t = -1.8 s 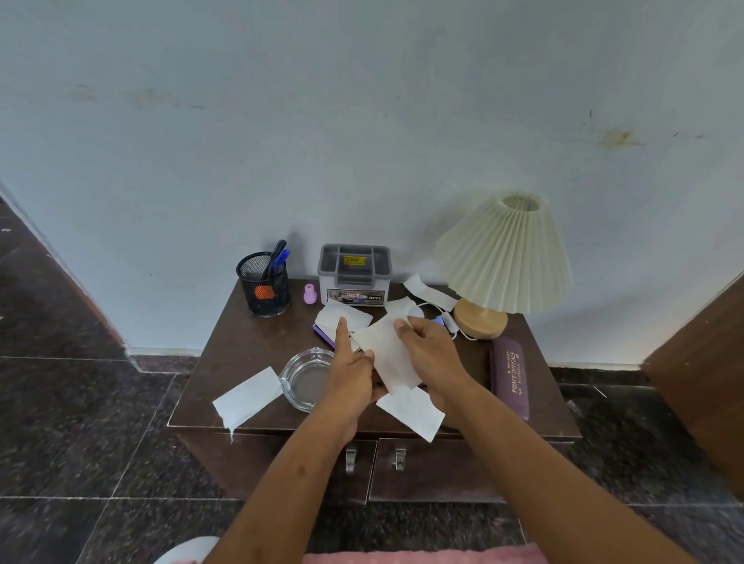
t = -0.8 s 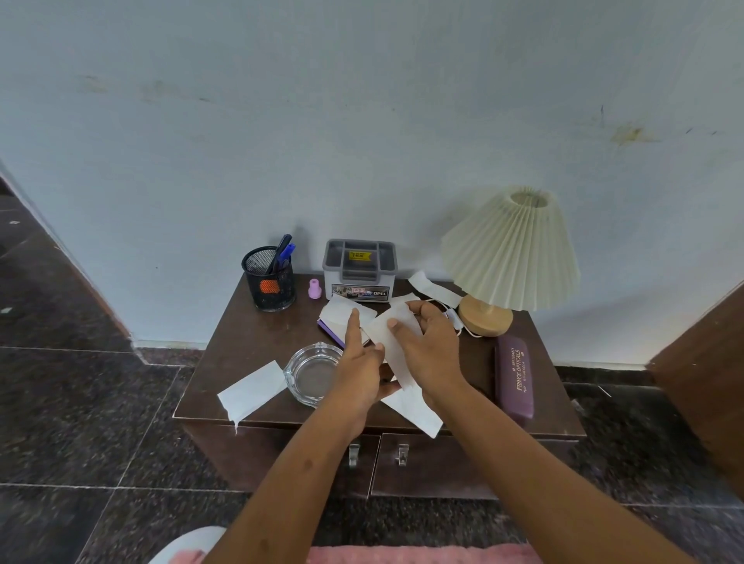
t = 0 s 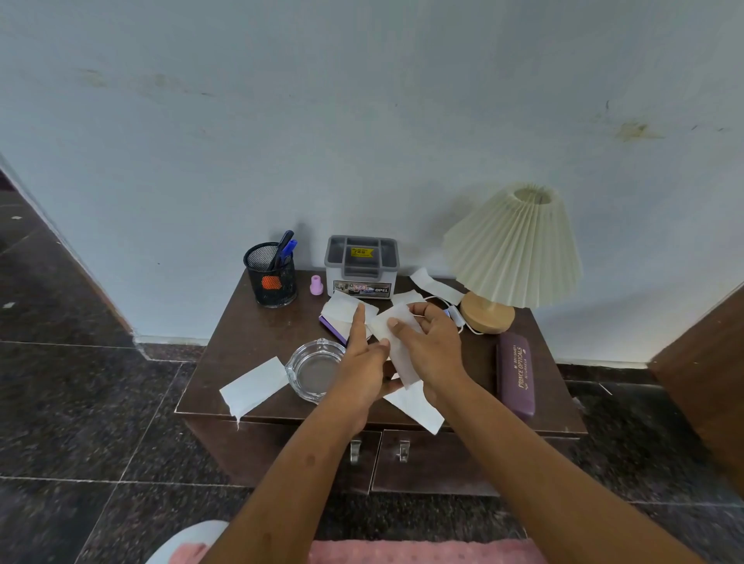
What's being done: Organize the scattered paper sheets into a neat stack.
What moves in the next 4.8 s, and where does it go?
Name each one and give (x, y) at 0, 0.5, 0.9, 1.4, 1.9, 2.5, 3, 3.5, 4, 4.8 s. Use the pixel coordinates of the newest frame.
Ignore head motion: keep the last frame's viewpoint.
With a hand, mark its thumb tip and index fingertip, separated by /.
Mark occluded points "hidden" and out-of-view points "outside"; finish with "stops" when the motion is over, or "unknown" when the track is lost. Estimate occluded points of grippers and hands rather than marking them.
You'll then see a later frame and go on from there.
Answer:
stack of white paper sheets: (395, 338) (390, 345) (382, 347) (379, 348) (387, 350) (383, 344) (372, 339) (329, 322) (332, 326) (335, 328)
white paper sheet: (416, 406) (416, 406) (411, 402) (411, 323) (390, 338) hidden hidden hidden hidden hidden
white paper sheet: (341, 312) (341, 312) (341, 312) (341, 312) (341, 312) (341, 312) (341, 312) (341, 312) (341, 312) (357, 306)
left hand: (386, 342)/(364, 303) (376, 341)/(354, 304) (365, 341)/(345, 311) (363, 342)/(355, 317) (371, 344)/(385, 327) (367, 333)/(382, 327) (353, 329)/(364, 319) (309, 315)/(313, 303) (315, 316)/(319, 307) (317, 318)/(323, 309)
right hand: (394, 315)/(405, 300) (403, 324)/(400, 321) (410, 397)/(413, 359) (415, 319)/(418, 294) (390, 321)/(388, 303) (383, 320)/(388, 302) (409, 309)/(394, 299) (375, 364)/(366, 340) (351, 355)/(357, 343) (368, 315)/(364, 305)

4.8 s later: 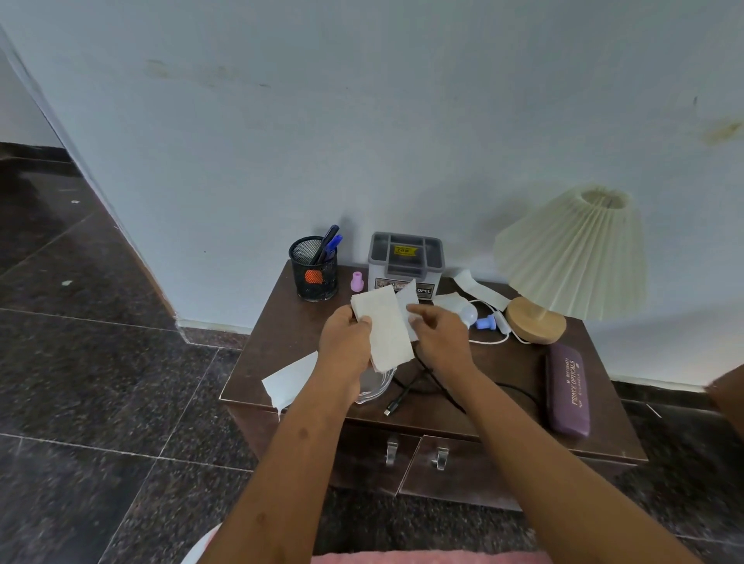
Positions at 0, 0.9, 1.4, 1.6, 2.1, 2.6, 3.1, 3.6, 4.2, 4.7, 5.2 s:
stack of white paper sheets: (382, 328) (388, 326) (383, 324) (369, 309) (368, 305) (371, 313) (346, 310) (352, 313) (352, 312) (358, 320) (367, 306)
white paper sheet: (408, 307) (394, 323) (389, 278) hidden hidden hidden hidden hidden hidden hidden hidden
white paper sheet: (401, 305) (401, 305) (401, 305) (401, 305) (401, 305) (401, 305) (401, 305) (401, 305) (386, 307) (376, 300) hidden
left hand: (365, 317)/(371, 308) (370, 327)/(377, 307) (364, 317)/(374, 304) (364, 317)/(372, 296) (361, 310)/(368, 297) (364, 311)/(368, 296) (330, 304)/(330, 293) (332, 306)/(336, 296) (331, 303)/(335, 294) (341, 309)/(351, 295) (367, 311)/(371, 296)
right hand: (414, 317)/(409, 306) (407, 332)/(394, 303) (419, 342)/(390, 296) (386, 344)/(356, 304) (388, 347)/(352, 291) (377, 342)/(359, 280) (412, 346)/(409, 322) (376, 341)/(383, 328) (383, 329)/(384, 310) (389, 291)/(374, 273) (375, 322)/(355, 285)

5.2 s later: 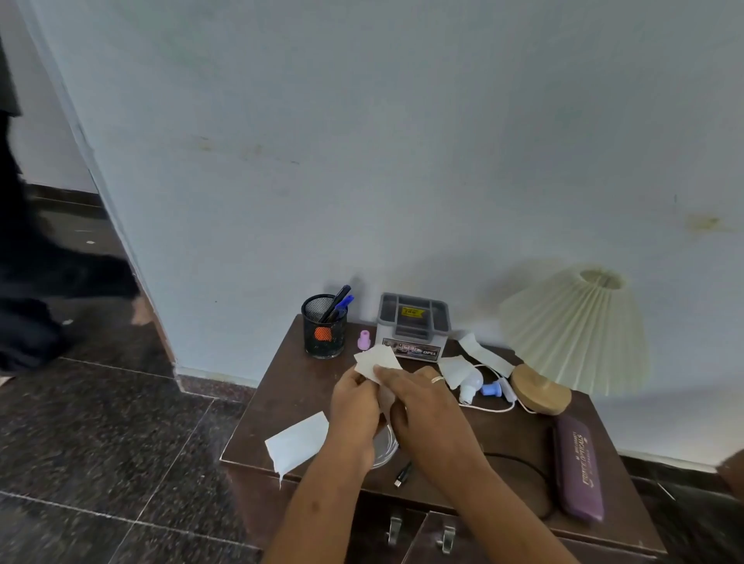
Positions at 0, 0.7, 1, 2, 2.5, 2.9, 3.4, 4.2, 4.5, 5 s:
stack of white paper sheets: (379, 370) (385, 365) (382, 361) (396, 385) (378, 380) (378, 384) (361, 370) (383, 374) (396, 373) (396, 373)
white paper sheet: (455, 370) (455, 370) (455, 370) (455, 370) (462, 365) (440, 324) (362, 361) hidden hidden hidden
left hand: (378, 375)/(382, 359) (375, 371)/(387, 360) (376, 368)/(379, 356) (376, 376)/(383, 364) (359, 368)/(365, 359) (358, 372)/(367, 366) (331, 351)/(347, 355) (369, 368)/(366, 356) (381, 366)/(382, 356) (381, 364)/(380, 352)
right hand: (388, 388)/(370, 349) (387, 403)/(380, 353) (377, 451)/(374, 387) (462, 389)/(461, 366) (445, 384)/(450, 372) (442, 350)/(431, 335) (382, 438)/(370, 403) (466, 367)/(464, 351) (452, 365)/(456, 357) (458, 361)/(473, 361)

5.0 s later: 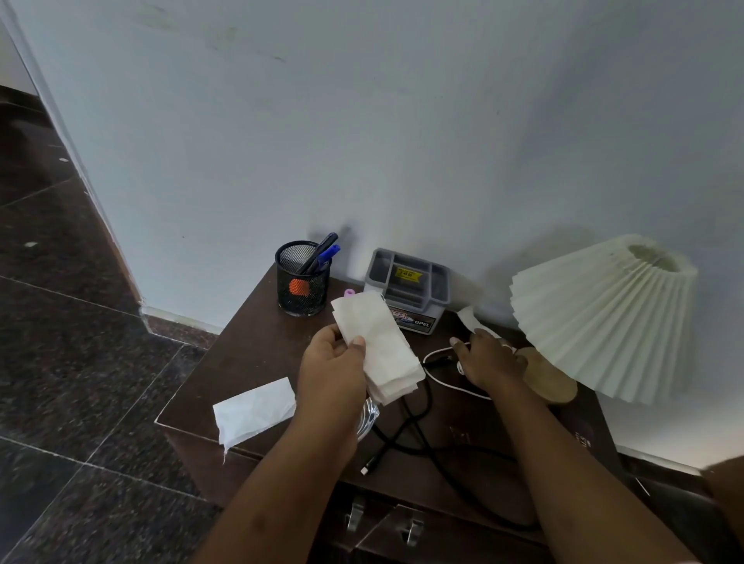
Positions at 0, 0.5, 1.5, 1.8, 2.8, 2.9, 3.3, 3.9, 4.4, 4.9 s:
stack of white paper sheets: (378, 347) (352, 341) (372, 326) (317, 322) (288, 312) (291, 313) (340, 313) (373, 348) (379, 353) (370, 358)
white paper sheet: (478, 324) (449, 292) (362, 334) hidden hidden hidden hidden hidden hidden hidden
white paper sheet: (253, 412) (253, 412) (253, 412) (253, 412) (297, 406) (338, 393) (376, 342) (375, 345) hidden hidden
left hand: (360, 334)/(360, 319) (340, 333)/(345, 318) (363, 328)/(379, 321) (295, 313)/(310, 307) (261, 300)/(273, 296) (263, 300)/(274, 294) (353, 335)/(365, 320) (346, 314)/(367, 321) (364, 340)/(367, 318) (364, 340)/(370, 322)
right hand: (453, 337)/(470, 339) (446, 321)/(441, 295) (362, 367)/(372, 290) (381, 352)/(385, 320) (292, 410)/(287, 401) (343, 362)/(337, 364) (392, 338)/(391, 324) (390, 344)/(385, 323) (415, 321)/(425, 290) (374, 348)/(390, 308)

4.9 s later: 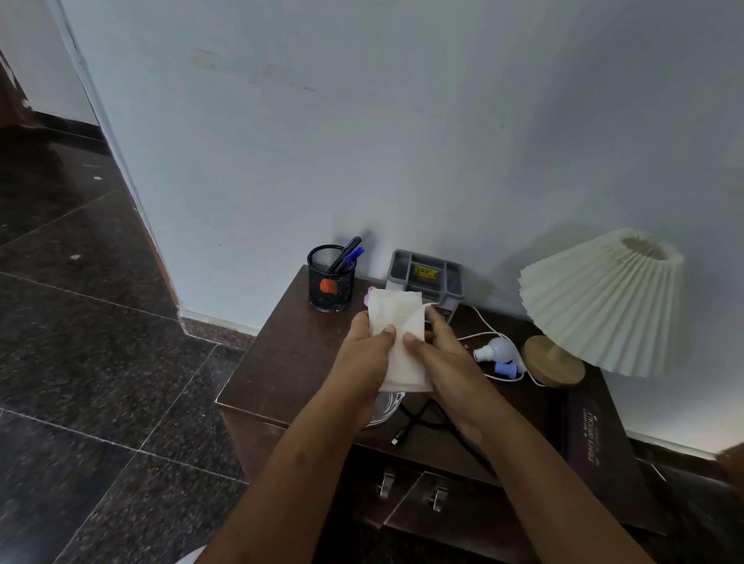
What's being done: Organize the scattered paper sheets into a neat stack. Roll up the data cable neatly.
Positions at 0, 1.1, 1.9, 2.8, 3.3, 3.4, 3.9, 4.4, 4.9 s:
stack of white paper sheets: (399, 341) (412, 329) (418, 322) (443, 246) (430, 254) (432, 254) (429, 269) (426, 269) (432, 272)
left hand: (394, 326)/(398, 310) (390, 327)/(403, 322) (402, 352)/(408, 292) (426, 258)/(443, 247) (412, 271)/(426, 238) (413, 270)/(430, 227) (419, 258)/(435, 236) (407, 262)/(418, 247) (373, 330)/(376, 312)
right hand: (402, 331)/(414, 299) (428, 324)/(435, 323) (415, 349)/(420, 292) (444, 271)/(432, 259) (433, 277)/(423, 269) (431, 280)/(423, 269) (439, 275)/(429, 263) (449, 276)/(425, 249) (407, 334)/(403, 312)

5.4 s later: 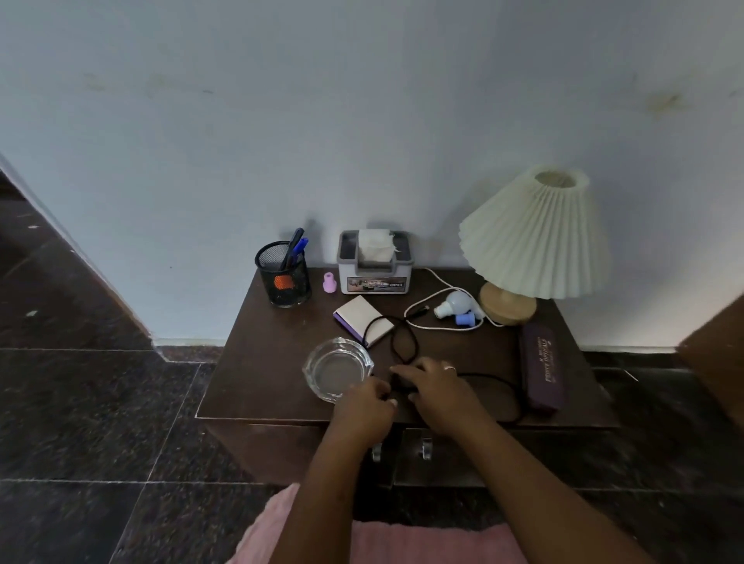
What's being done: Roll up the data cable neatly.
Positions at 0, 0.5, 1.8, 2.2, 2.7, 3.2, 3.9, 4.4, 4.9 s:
black data cable: (403, 378) (405, 352) (387, 338) (365, 353) (425, 352) (388, 328) (404, 352) (396, 337) (352, 339)
left hand: (392, 398)/(388, 384) (402, 369)/(403, 358) (393, 322)/(422, 314) (363, 313)/(373, 293) (429, 358)/(460, 356) (383, 314)/(413, 295) (412, 344)/(436, 346) (393, 322)/(433, 312) (340, 303)/(361, 312)
right hand: (411, 394)/(391, 365) (417, 354)/(404, 354) (427, 363)/(408, 345) (378, 367)/(376, 367) (442, 331)/(442, 334) (407, 342)/(402, 365) (426, 334)/(428, 341) (418, 324)/(412, 344) (373, 375)/(370, 373)

